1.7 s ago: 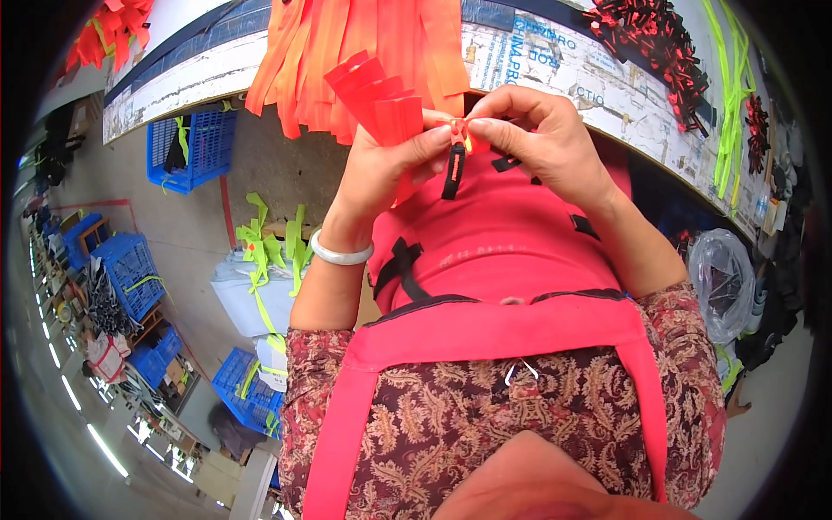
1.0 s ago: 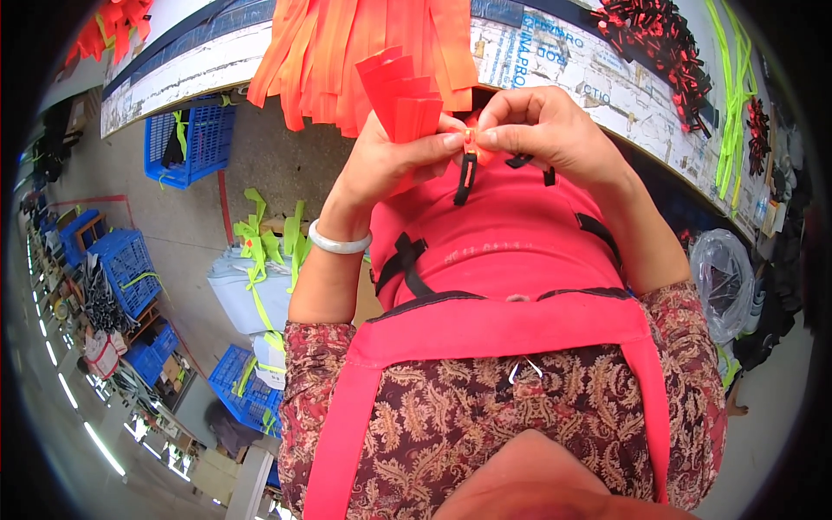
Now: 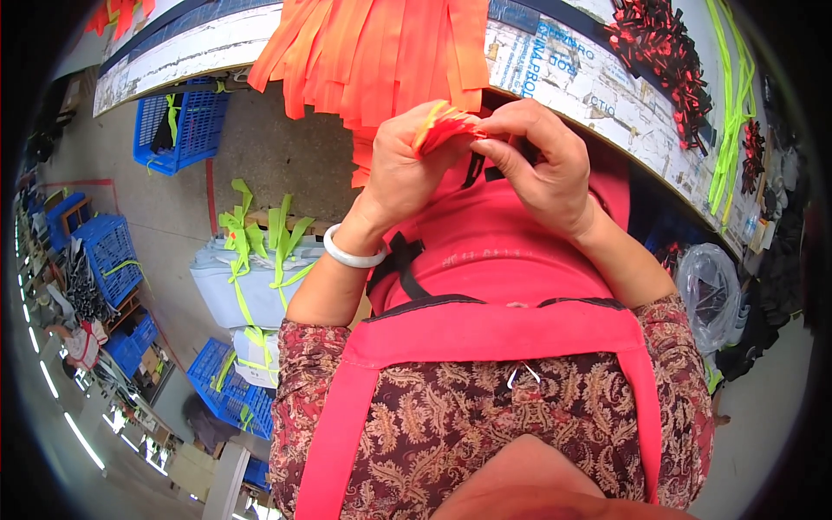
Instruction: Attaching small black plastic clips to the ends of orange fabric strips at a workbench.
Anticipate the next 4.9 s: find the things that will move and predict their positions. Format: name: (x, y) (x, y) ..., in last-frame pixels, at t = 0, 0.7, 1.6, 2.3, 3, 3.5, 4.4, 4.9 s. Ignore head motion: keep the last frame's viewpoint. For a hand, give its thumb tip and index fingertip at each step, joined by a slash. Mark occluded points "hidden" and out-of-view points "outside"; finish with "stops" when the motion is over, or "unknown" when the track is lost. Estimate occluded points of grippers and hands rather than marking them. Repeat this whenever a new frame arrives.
bunch of orange fabric strips: (439, 127) (441, 134) (462, 153) (383, 103) (435, 112) (426, 105) (417, 107) (457, 125)
orange fabric strip: hidden hidden hidden hidden hidden (449, 91) (444, 152) (442, 171)
left hand: (471, 141)/(477, 131) (468, 144)/(477, 136) (489, 151)/(493, 147) (432, 113)/(434, 108) (480, 150)/(477, 147) (467, 136)/(475, 148) (455, 120)/(452, 108) (492, 137)/(486, 133)
right hand: (482, 146)/(486, 129) (477, 147)/(482, 133) (472, 164)/(463, 147) (428, 37)/(421, 27) (453, 100)/(453, 87) (464, 78)/(453, 66) (477, 125)/(475, 126) (476, 125)/(469, 139)

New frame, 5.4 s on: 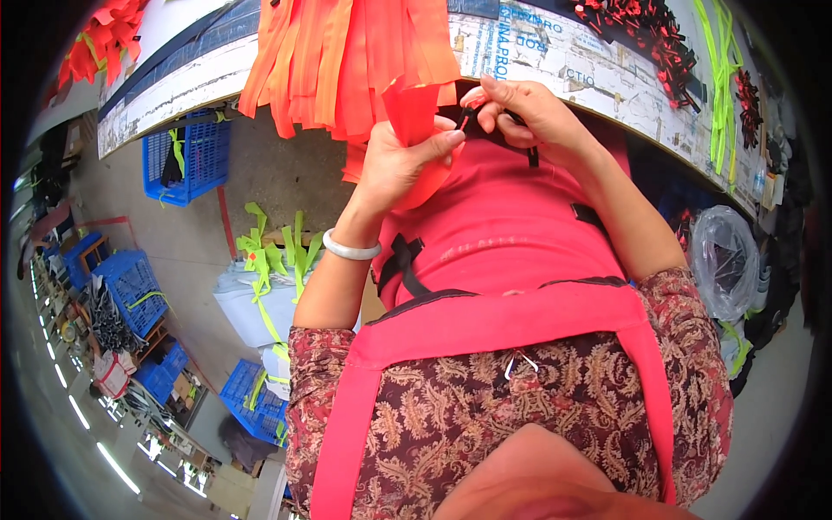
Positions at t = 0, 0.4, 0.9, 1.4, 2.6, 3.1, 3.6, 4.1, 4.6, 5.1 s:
bunch of orange fabric strips: (411, 112) (434, 122) (413, 122) (427, 138) (369, 124) (378, 125) (378, 116) (372, 116) (380, 119) (391, 120)
orange fabric strip: (429, 185) (439, 186) (440, 167) (452, 131) (420, 186) (420, 194) (421, 189) (421, 190) (419, 192) (420, 181)
small black plastic clip: (465, 118) (472, 127) (485, 142) (480, 149) (447, 175) (454, 186) (456, 173) (451, 174) (454, 181) (466, 154)
left hand: (457, 136)/(457, 132) (464, 141)/(467, 136) (445, 130)/(453, 122) (456, 141)/(458, 134) (424, 143)/(431, 134) (428, 150)/(435, 142) (427, 143)/(433, 136) (417, 141)/(430, 136) (424, 148)/(432, 142) (435, 140)/(437, 135)
right hand: (486, 81)/(466, 104) (485, 100)/(466, 111) (472, 116)/(463, 120) (468, 127)/(461, 128) (457, 146)/(455, 147) (459, 151)/(460, 152) (454, 145)/(454, 144) (450, 146)/(449, 142) (450, 148)/(451, 147) (451, 135)/(448, 132)

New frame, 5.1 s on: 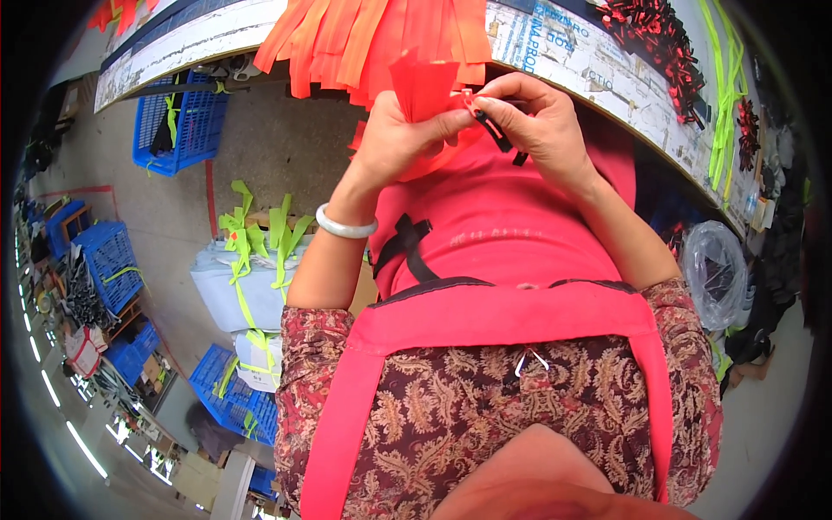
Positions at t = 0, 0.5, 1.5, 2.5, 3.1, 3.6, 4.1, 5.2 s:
bunch of orange fabric strips: (422, 87) (430, 118) (434, 126) (450, 96) (307, 86) (405, 88) (409, 81) (354, 76)
orange fabric strip: (442, 153) (467, 120) (472, 125) (482, 111) outside hidden hidden hidden
small black plastic clip: (494, 131) (483, 140) (459, 161) (476, 151) outside hidden hidden hidden
orange fabric strip: hidden hidden hidden hidden hidden hidden (449, 91) (432, 132)
left hand: (464, 113)/(466, 110) (462, 127)/(471, 118) (466, 129)/(471, 129) (474, 118)/(483, 98) (368, 75)/(372, 68) (456, 113)/(457, 111) (432, 94)/(464, 100) (385, 74)/(398, 70)
right hand: (484, 109)/(478, 107) (474, 136)/(477, 115) (474, 140)/(474, 122) (488, 124)/(491, 110) (439, 9)/(451, 19) (430, 61)/(420, 55) (474, 80)/(474, 84) (477, 95)/(484, 102)

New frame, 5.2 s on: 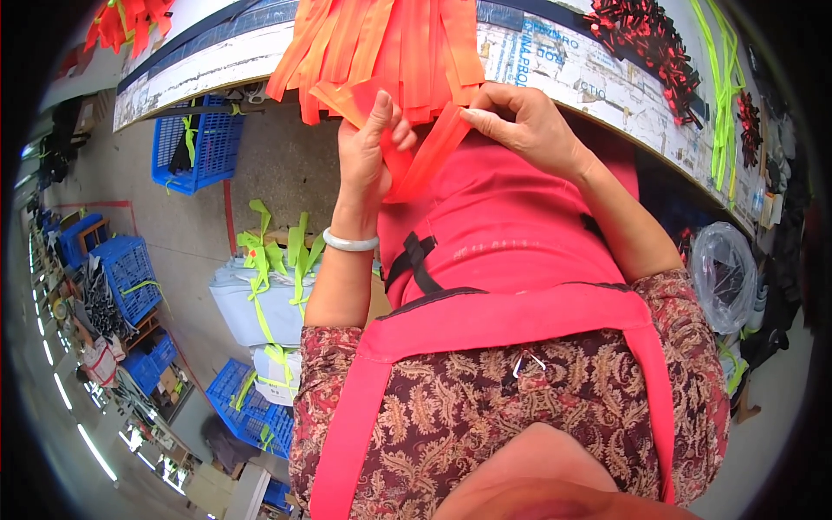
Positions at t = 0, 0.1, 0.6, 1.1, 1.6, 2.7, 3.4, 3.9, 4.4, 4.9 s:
bunch of orange fabric strips: (358, 104) (393, 109) (456, 151) (430, 128) (411, 120) (431, 130) (451, 139) (429, 130) (438, 171) (388, 126)
orange fabric strip: (432, 153) (434, 157) (444, 162) (453, 168) (439, 175) (454, 172) (465, 166) (453, 173) (471, 119) (439, 173)
small black plastic clip: hidden hidden (520, 184) (509, 178) (479, 135) (499, 159) hidden hidden hidden (462, 165)
left hand: (386, 101)/(398, 96) (435, 121)/(435, 110) (465, 146)/(463, 136) (460, 135)/(466, 134) (450, 126)/(454, 121) (464, 134)/(472, 127) (474, 147)/(476, 140) (457, 138)/(462, 128) (460, 154)/(461, 132) (436, 131)/(442, 127)
right hand: (471, 117)/(480, 123) (469, 125)/(480, 131) (477, 138)/(477, 153) (484, 147)/(467, 151) (497, 126)/(477, 139) (489, 134)/(484, 132) (486, 145)/(483, 129) (484, 183)/(476, 162) (484, 106)/(474, 106) (466, 142)/(463, 139)

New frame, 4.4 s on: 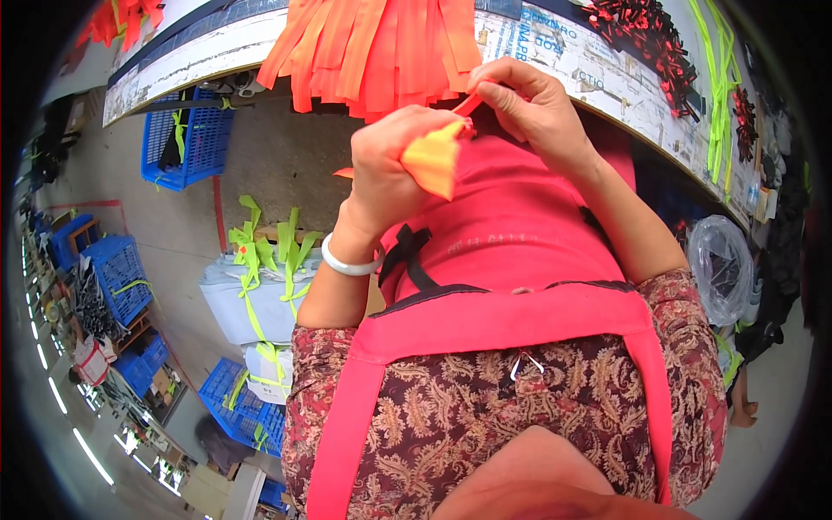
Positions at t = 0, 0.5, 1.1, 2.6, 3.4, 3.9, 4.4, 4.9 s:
bunch of orange fabric strips: (434, 157) (382, 112) (389, 109) (420, 139) (429, 114) (435, 130) (424, 110) (342, 94)
orange fabric strip: (468, 104) (435, 160) (430, 169) (449, 132) (445, 156) (461, 122) (449, 123) (440, 29)
small black plastic clip: hidden (459, 152) (458, 161) (460, 158) (465, 152) (463, 155) (463, 152) outside
left hand: (458, 140)/(458, 117) (432, 117)/(438, 113) (438, 128)/(444, 122) (454, 138)/(456, 137) (460, 131)/(462, 125) (461, 131)/(464, 123) (453, 123)/(455, 117) (393, 90)/(395, 86)
right hand: (482, 91)/(471, 92) (463, 128)/(459, 126) (463, 138)/(463, 144) (458, 142)/(457, 130) (464, 129)/(467, 115) (466, 130)/(468, 118) (465, 124)/(465, 112) (424, 87)/(425, 84)

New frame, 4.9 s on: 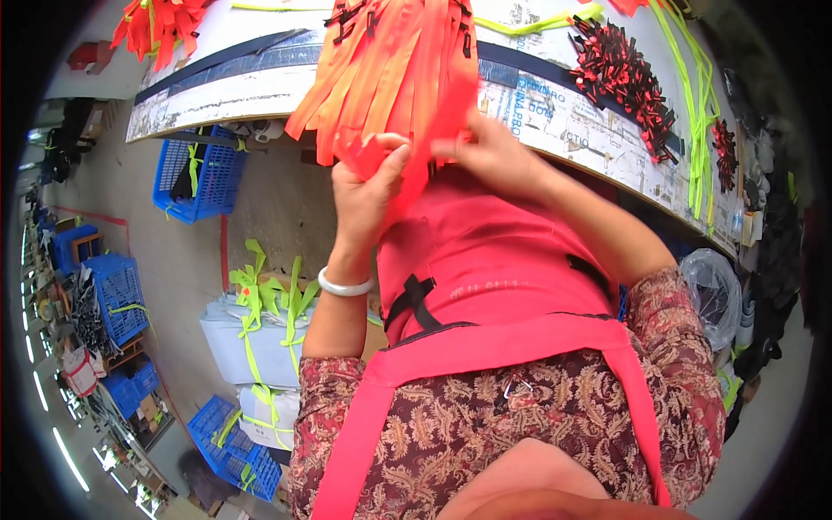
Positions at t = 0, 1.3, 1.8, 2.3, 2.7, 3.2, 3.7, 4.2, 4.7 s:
bunch of orange fabric strips: (364, 152) (408, 162) (417, 163) (436, 168) (434, 171) (440, 178) (436, 178) (396, 165) (399, 168)
orange fabric strip: hidden (440, 195) (442, 199) (457, 206) (458, 207) (457, 209) (454, 212) (466, 168) (447, 202)
small black plastic clip: hidden hidden (467, 164) (478, 179) (474, 171) (468, 181) (461, 191) (455, 201) (456, 212)
left hand: (408, 151)/(409, 148) (448, 172)/(448, 171) (448, 162)/(451, 163) (464, 173)/(470, 174) (464, 177)/(470, 177) (465, 182)/(470, 180) (463, 182)/(469, 177) (436, 175)/(441, 164) (439, 179)/(446, 175)
right hand: (433, 150)/(433, 146) (461, 174)/(465, 171) (485, 161)/(467, 151) (489, 171)/(474, 165) (486, 170)/(482, 163) (481, 181)/(479, 171) (472, 198)/(475, 185) (486, 148)/(475, 150) (468, 186)/(464, 190)

